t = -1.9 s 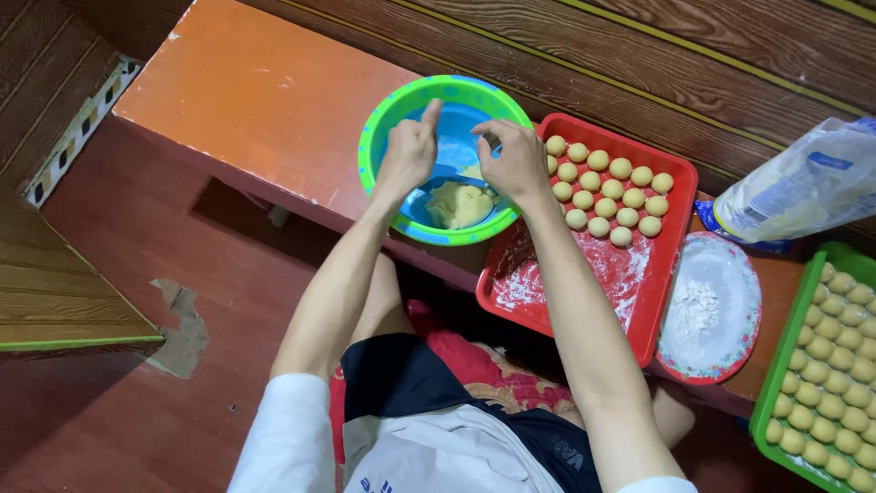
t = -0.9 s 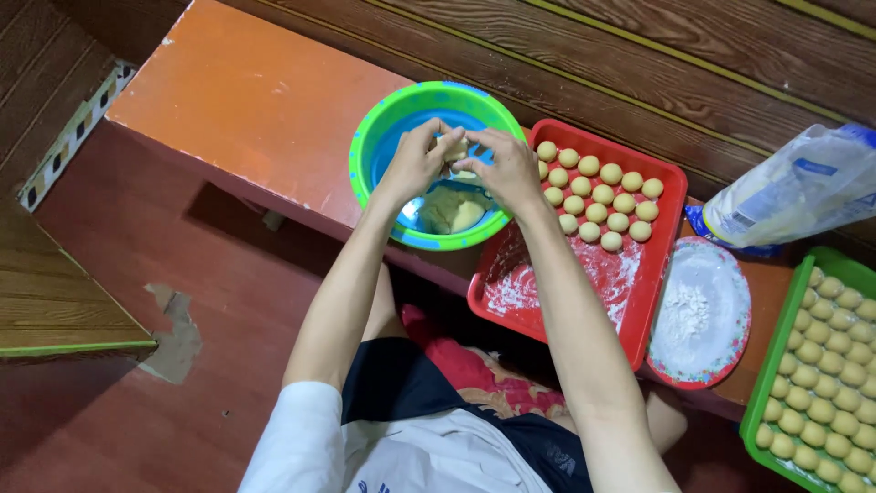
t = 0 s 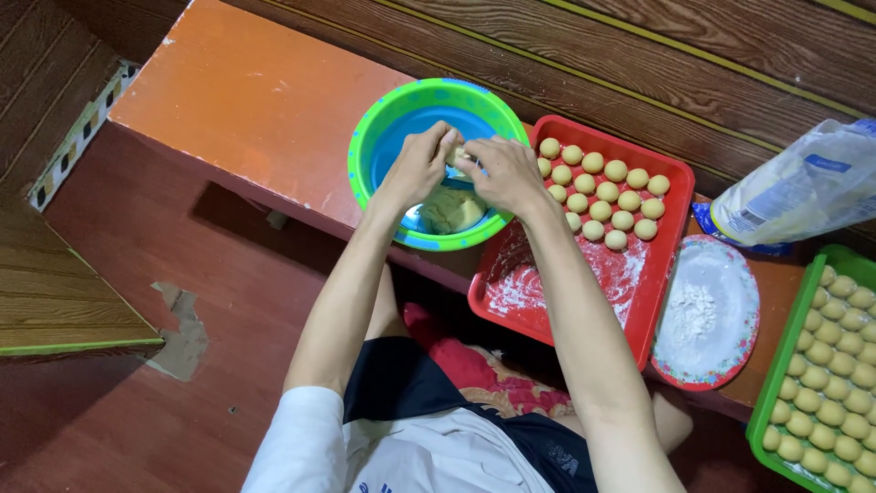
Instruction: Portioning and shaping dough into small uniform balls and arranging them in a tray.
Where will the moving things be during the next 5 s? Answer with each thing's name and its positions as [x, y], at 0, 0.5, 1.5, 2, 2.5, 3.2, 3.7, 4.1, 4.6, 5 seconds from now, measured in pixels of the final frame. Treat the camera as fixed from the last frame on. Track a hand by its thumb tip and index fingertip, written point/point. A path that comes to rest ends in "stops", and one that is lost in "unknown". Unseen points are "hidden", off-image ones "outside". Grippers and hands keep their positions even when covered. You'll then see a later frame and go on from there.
pale yellow dough portion: [457, 153] [448, 140] [442, 135] [439, 133] [464, 148] [483, 144] [482, 142] [484, 139] [495, 119] [479, 141]
left hand: [457, 133]/[461, 147] [455, 141]/[454, 136] [395, 99]/[414, 158] [445, 129]/[452, 137] [457, 146]/[466, 149] [441, 124]/[448, 129] [445, 131]/[453, 130] [447, 133]/[454, 131] [452, 134]/[454, 141] [448, 131]/[454, 132]
right hand: [461, 165]/[471, 172] [459, 161]/[467, 174] [472, 144]/[466, 112] [454, 166]/[460, 100] [448, 169]/[454, 129] [450, 155]/[490, 162] [491, 149]/[480, 152] [480, 133]/[473, 129] [489, 137]/[493, 93] [483, 141]/[473, 150]

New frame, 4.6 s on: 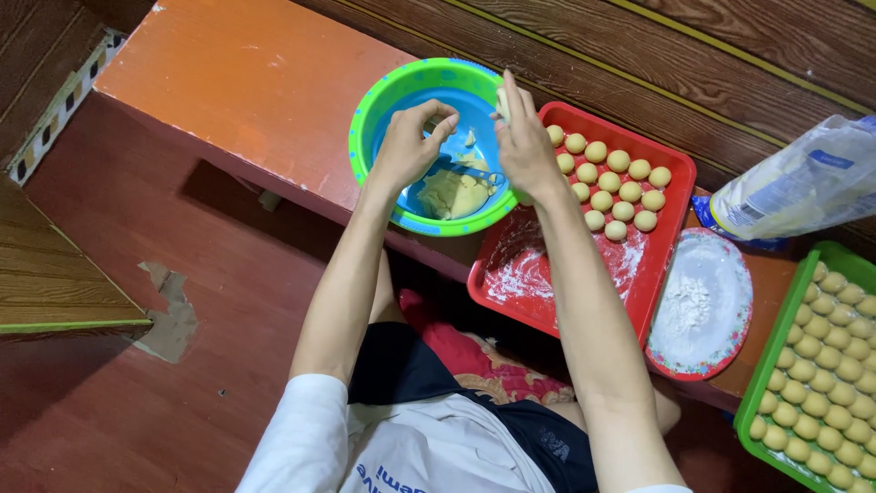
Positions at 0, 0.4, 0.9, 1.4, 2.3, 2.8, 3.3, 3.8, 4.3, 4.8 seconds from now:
pale yellow dough portion: [502, 104] [484, 126] [582, 171] [637, 245] [593, 251] [602, 247] [612, 235] [619, 243] [607, 237] [613, 249]
left hand: [458, 117]/[459, 125] [455, 114]/[460, 116] [485, 123]/[492, 118] [591, 240]/[604, 232] [577, 226]/[589, 217] [570, 229]/[587, 220] [568, 231]/[586, 222] stops
right hand: [496, 122]/[501, 77] [488, 126]/[478, 135] [577, 165]/[565, 164] [620, 237]/[620, 238] [602, 238]/[608, 214] [605, 243]/[608, 216] [611, 243]/[626, 213] [610, 244]/[624, 218] [624, 235]/[606, 224] [618, 240]/[603, 236]

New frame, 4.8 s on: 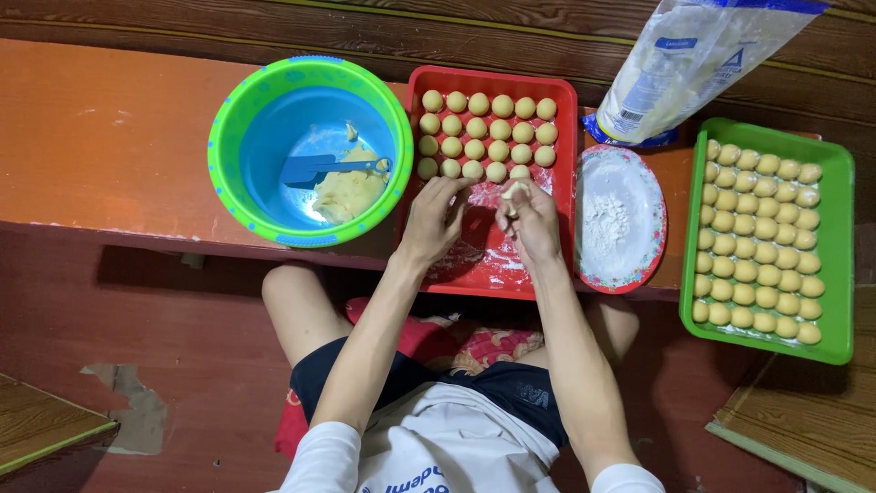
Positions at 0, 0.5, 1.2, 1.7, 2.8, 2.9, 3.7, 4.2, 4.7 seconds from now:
pale yellow dough portion: [516, 193] [518, 192] [488, 208] [478, 211] hidden hidden hidden [495, 226] [473, 207]
left hand: [465, 195]/[477, 184] [473, 198]/[479, 183] [497, 225]/[499, 185] [470, 191]/[487, 192] [474, 193]/[482, 202] [467, 188]/[462, 224] [469, 212]/[475, 174] [518, 219]/[517, 177] [454, 175]/[471, 159]
right hand: [518, 183]/[503, 184] [507, 190]/[508, 172] [482, 201]/[474, 172] [486, 213]/[483, 181] [503, 186]/[490, 174] [505, 185]/[492, 173] [489, 170]/[494, 141] [523, 179]/[534, 150] [484, 205]/[480, 221]

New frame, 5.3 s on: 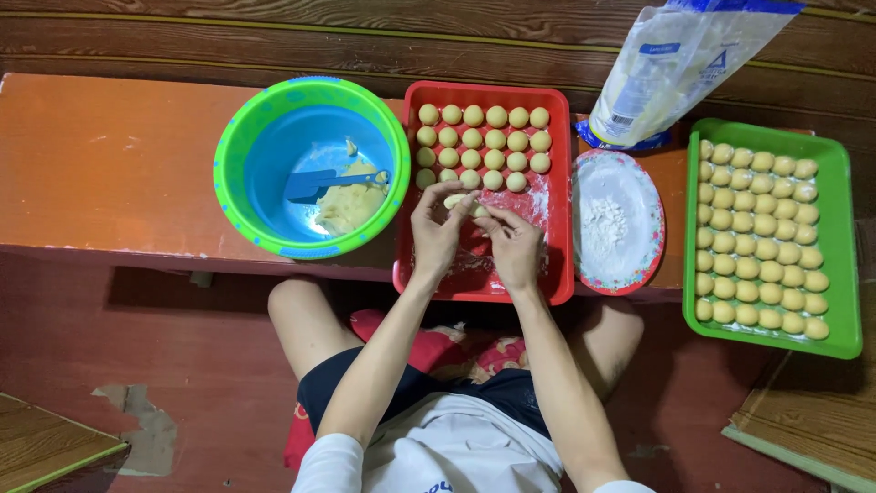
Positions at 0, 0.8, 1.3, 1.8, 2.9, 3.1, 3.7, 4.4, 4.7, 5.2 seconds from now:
pale yellow dough portion: [465, 205] [489, 220] [470, 207] hidden [496, 199] [519, 200] [523, 217] [542, 208] [524, 239] [511, 244]
small dough scrap: hidden hidden [528, 195] hidden [296, 167] stops
left hand: [475, 198]/[462, 185] [491, 215]/[496, 201] [480, 206]/[475, 196] [460, 207]/[464, 213] [427, 195]/[460, 162] [448, 186]/[458, 174] [469, 194]/[474, 184] [456, 189]/[459, 180] [432, 190]/[428, 177] [479, 202]/[476, 176]
right hand: [477, 220]/[484, 205] [499, 212]/[488, 224] [523, 201]/[513, 206] [399, 152]/[391, 126] [496, 209]/[499, 177] [528, 200]/[519, 176] [533, 195]/[517, 212] [542, 199]/[540, 177] [521, 218]/[534, 184] [521, 200]/[517, 181]

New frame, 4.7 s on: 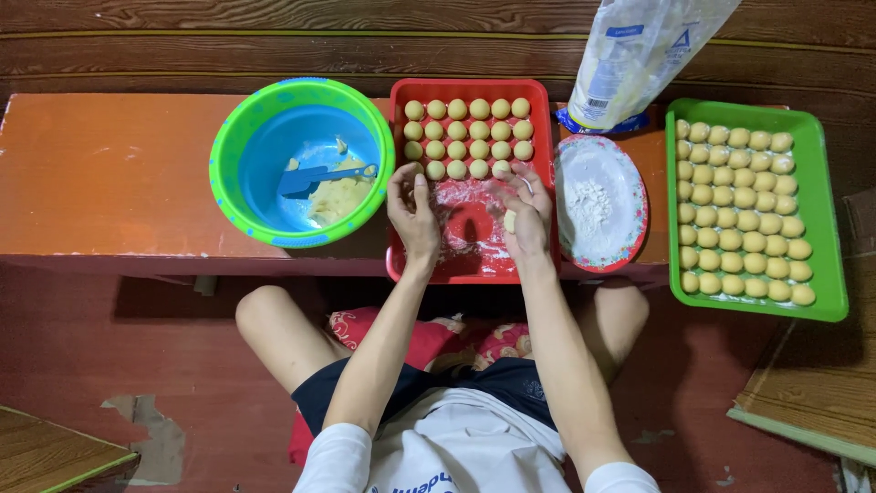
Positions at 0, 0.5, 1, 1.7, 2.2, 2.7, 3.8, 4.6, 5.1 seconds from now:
pale yellow dough portion: [509, 220] [495, 223] hidden hidden hidden [438, 175] [470, 203] [466, 188] [479, 188]
left hand: [416, 175]/[412, 163] [460, 182]/[457, 159] [487, 234]/[490, 171] [444, 171]/[458, 131] [467, 170]/[472, 134] [409, 167]/[450, 174] [457, 173]/[441, 138] [455, 174]/[449, 157] [469, 185]/[460, 171]
right hand: [505, 200]/[515, 167] [501, 180]/[497, 162] [496, 181]/[490, 147] [457, 200]/[467, 153] [483, 174]/[492, 141] [481, 195]/[474, 178] [464, 221]/[479, 192] [476, 203]/[481, 184] [489, 192]/[495, 173]

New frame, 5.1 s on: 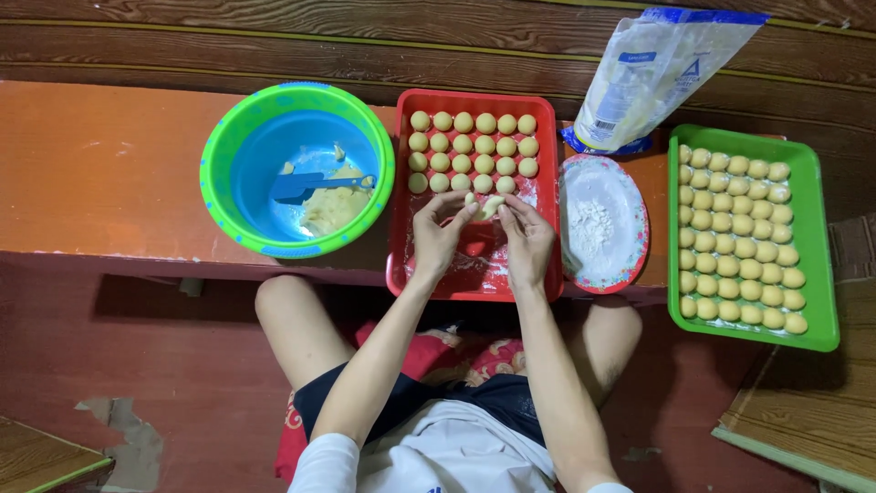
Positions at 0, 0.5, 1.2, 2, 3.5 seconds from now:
pale yellow dough portion: [487, 205] [483, 209] [472, 214] [467, 214] hidden
left hand: [477, 203]/[468, 187] [478, 204]/[479, 191] [486, 212]/[479, 188] [458, 192]/[481, 197] [430, 196]/[454, 209]
right hand: [497, 210]/[504, 191] [478, 226]/[490, 191] [475, 224]/[473, 201] [470, 227]/[476, 198] [455, 220]/[449, 182]

